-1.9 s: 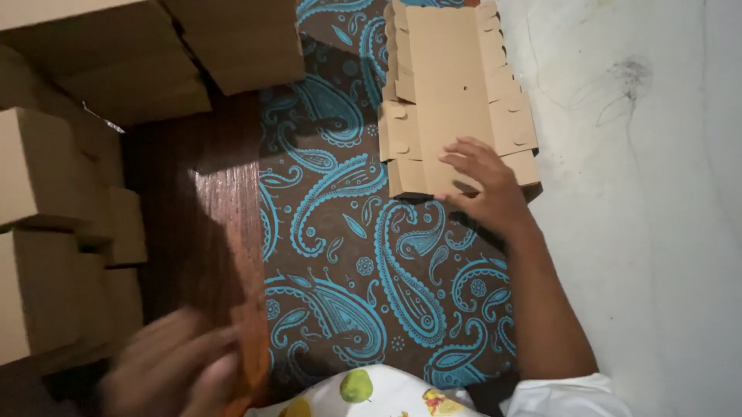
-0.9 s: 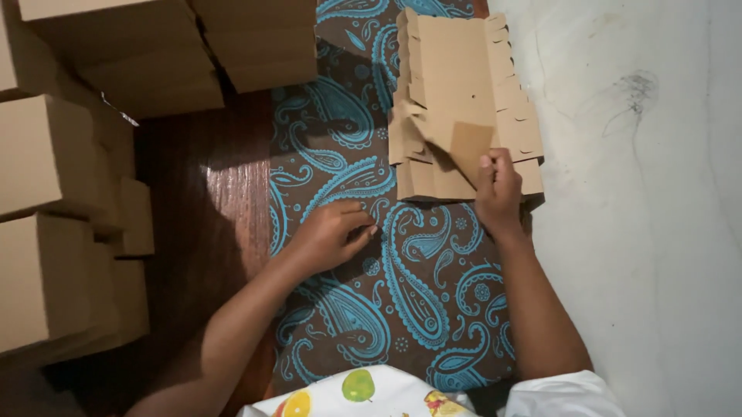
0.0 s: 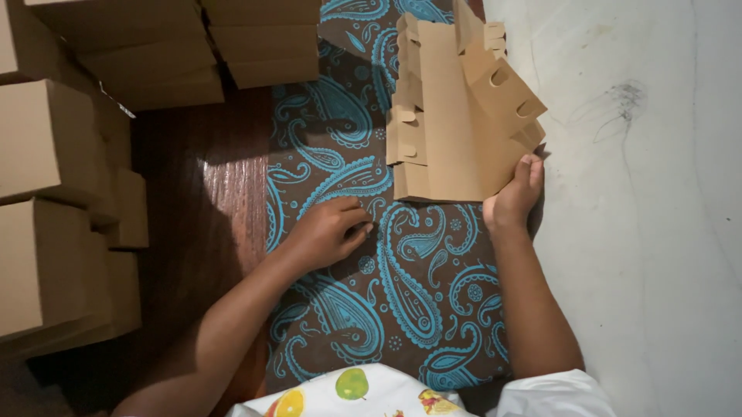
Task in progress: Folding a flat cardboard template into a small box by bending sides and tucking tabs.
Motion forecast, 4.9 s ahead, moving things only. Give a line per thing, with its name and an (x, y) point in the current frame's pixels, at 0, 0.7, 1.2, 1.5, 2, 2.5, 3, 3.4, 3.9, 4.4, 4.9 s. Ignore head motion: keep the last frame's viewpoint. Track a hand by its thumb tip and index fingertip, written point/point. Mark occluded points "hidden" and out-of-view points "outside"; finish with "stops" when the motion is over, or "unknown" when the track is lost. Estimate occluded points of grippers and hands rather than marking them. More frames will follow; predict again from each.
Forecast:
flat brown cardboard box template: (496, 98) (402, 135) (339, 252) (337, 251) (338, 248) (333, 230) (332, 229) (332, 230) (332, 230) (331, 231) (328, 209)
left hand: (368, 230)/(363, 228) (265, 149)/(304, 143) (290, 188)/(264, 116) (284, 179)/(272, 109) (337, 210)/(332, 152) (341, 192)/(332, 122) (335, 195)/(324, 129) (323, 189)/(322, 156) (327, 185)/(319, 161) (268, 158)/(262, 159) (350, 278)/(361, 244)
right hand: (528, 153)/(523, 153) (387, 244)/(379, 240) (357, 319)/(344, 309) (440, 213)/(418, 167) (428, 212)/(425, 162) (355, 148)/(350, 109) (358, 151)/(347, 125) (358, 153)/(351, 152) (350, 163)/(329, 142) (364, 154)/(363, 138) (374, 121)/(357, 112)

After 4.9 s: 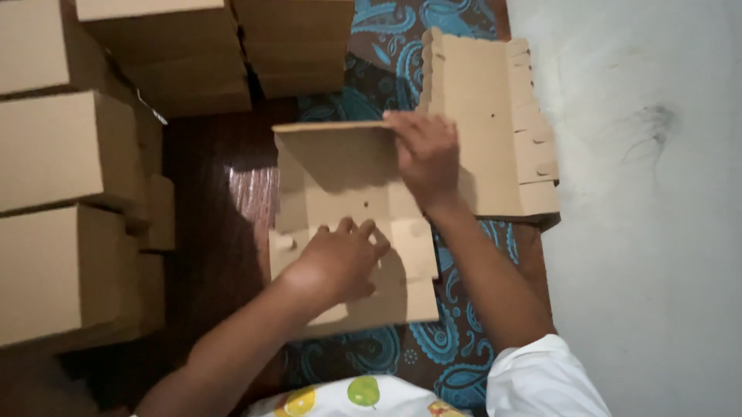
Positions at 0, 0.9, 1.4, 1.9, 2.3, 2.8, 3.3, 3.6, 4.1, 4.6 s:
flat brown cardboard box template: (350, 218) (334, 186) (344, 213) (345, 211) (345, 211) (343, 211) (343, 212) (341, 211) (341, 213) (339, 206)
left hand: (369, 287)/(381, 253) (351, 216)/(346, 218) (341, 183)/(347, 166) (334, 187)/(332, 155) (336, 186)/(330, 154) (324, 183)/(313, 166) (308, 184)/(283, 164) (304, 187)/(286, 159) (312, 164)/(299, 136) (342, 255)/(348, 242)
right hand: (399, 132)/(383, 123) (383, 175)/(366, 161) (382, 208)/(373, 203) (350, 183)/(346, 159) (345, 178)/(333, 147) (358, 174)/(356, 152) (375, 173)/(390, 155) (381, 171)/(401, 159) (370, 212)/(342, 143) (371, 195)/(365, 146)

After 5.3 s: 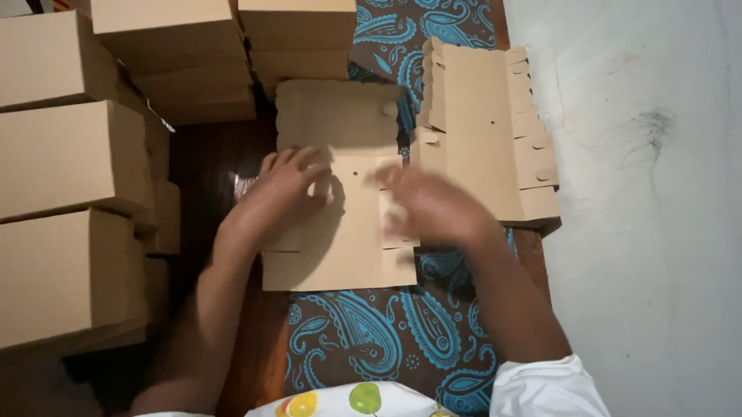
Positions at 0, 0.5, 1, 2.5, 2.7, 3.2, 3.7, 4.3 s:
flat brown cardboard box template: (342, 191) (343, 199) (340, 163) (335, 150) (336, 151) (338, 151) (343, 156) (338, 150)
left hand: (324, 202)/(329, 178) (309, 186)/(320, 169) (268, 139)/(304, 144) (322, 195)/(314, 171) (311, 198)/(314, 165) (309, 205)/(297, 141) (310, 210)/(300, 120) (318, 181)/(319, 137)
right hand: (382, 224)/(373, 184) (358, 297)/(353, 282) (378, 177)/(369, 159) (344, 196)/(348, 174) (366, 194)/(369, 176) (384, 190)/(393, 146) (382, 170)/(382, 122) (388, 154)/(390, 114)

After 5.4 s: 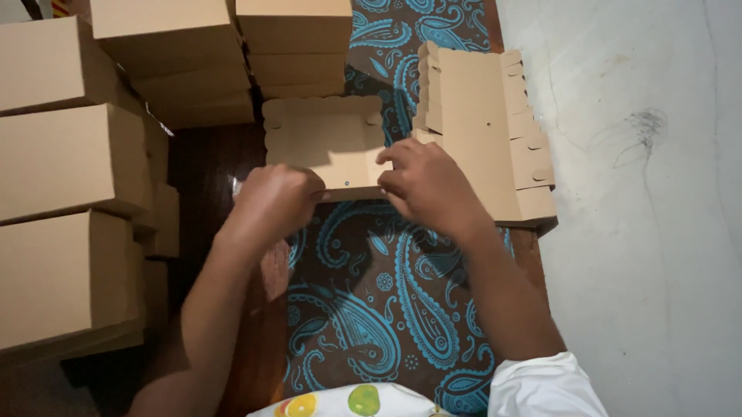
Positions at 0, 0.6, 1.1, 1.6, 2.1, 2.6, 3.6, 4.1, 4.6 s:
flat brown cardboard box template: (328, 156) (333, 157) (325, 159) (329, 187) (329, 190) (332, 205) (336, 216) (334, 223) (334, 224)
left hand: (314, 200)/(310, 203) (316, 202)/(315, 207) (320, 211)/(320, 207) (300, 240)/(311, 227) (319, 218)/(330, 210) (317, 212)/(325, 206) (326, 202)/(299, 151) (328, 211)/(296, 144) (329, 213)/(312, 146)
right hand: (385, 192)/(385, 188) (358, 196)/(358, 193) (386, 199)/(382, 190) (389, 240)/(387, 224) (366, 261)/(352, 216) (348, 334)/(342, 311) (367, 169)/(383, 134) (365, 169)/(404, 114) (373, 175)/(374, 132)

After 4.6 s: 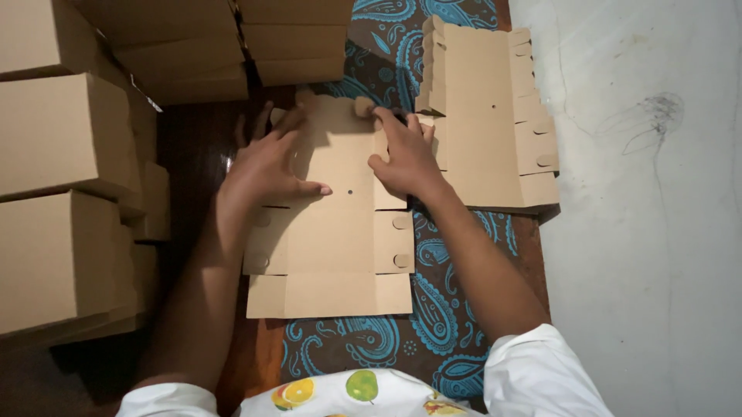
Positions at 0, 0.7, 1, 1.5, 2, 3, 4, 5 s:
left hand: (329, 196)/(312, 125) (336, 185)/(307, 133) (345, 179)/(308, 113) (270, 133)/(272, 105) (305, 155)/(308, 128) (309, 152)/(315, 126) (309, 194)/(319, 173) (297, 186)/(308, 176)
right hand: (374, 157)/(376, 112) (373, 151)/(393, 90) (394, 140)/(409, 92) (397, 130)/(411, 93) (381, 147)/(376, 108) (382, 144)/(377, 130) (386, 182)/(366, 149) (381, 186)/(381, 180)

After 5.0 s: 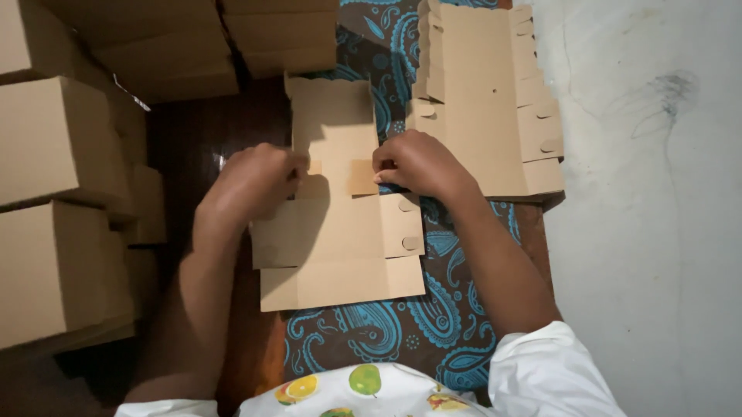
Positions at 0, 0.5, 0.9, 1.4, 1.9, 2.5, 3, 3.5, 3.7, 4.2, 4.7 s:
flat brown cardboard box template: (339, 196) (339, 193) (339, 195) (337, 196) (342, 198) (345, 198) (349, 200) stops
left hand: (291, 185)/(302, 174) (290, 181)/(301, 165) (290, 197)/(301, 171) (288, 196)/(302, 173) (283, 214)/(285, 183) (269, 218)/(247, 188) (330, 248)/(338, 233) (325, 240)/(324, 229) (315, 229)/(320, 226) (317, 227)/(313, 220) (315, 250)/(315, 220)
right hand: (378, 180)/(378, 175) (377, 176)/(379, 172) (380, 191)/(382, 174) (402, 327)/(390, 322) (410, 223)/(407, 204) (416, 225)/(432, 188) (399, 241)/(385, 219) (397, 220)/(391, 212) (393, 215)/(385, 205) (390, 215)/(384, 206) (393, 236)/(387, 208)

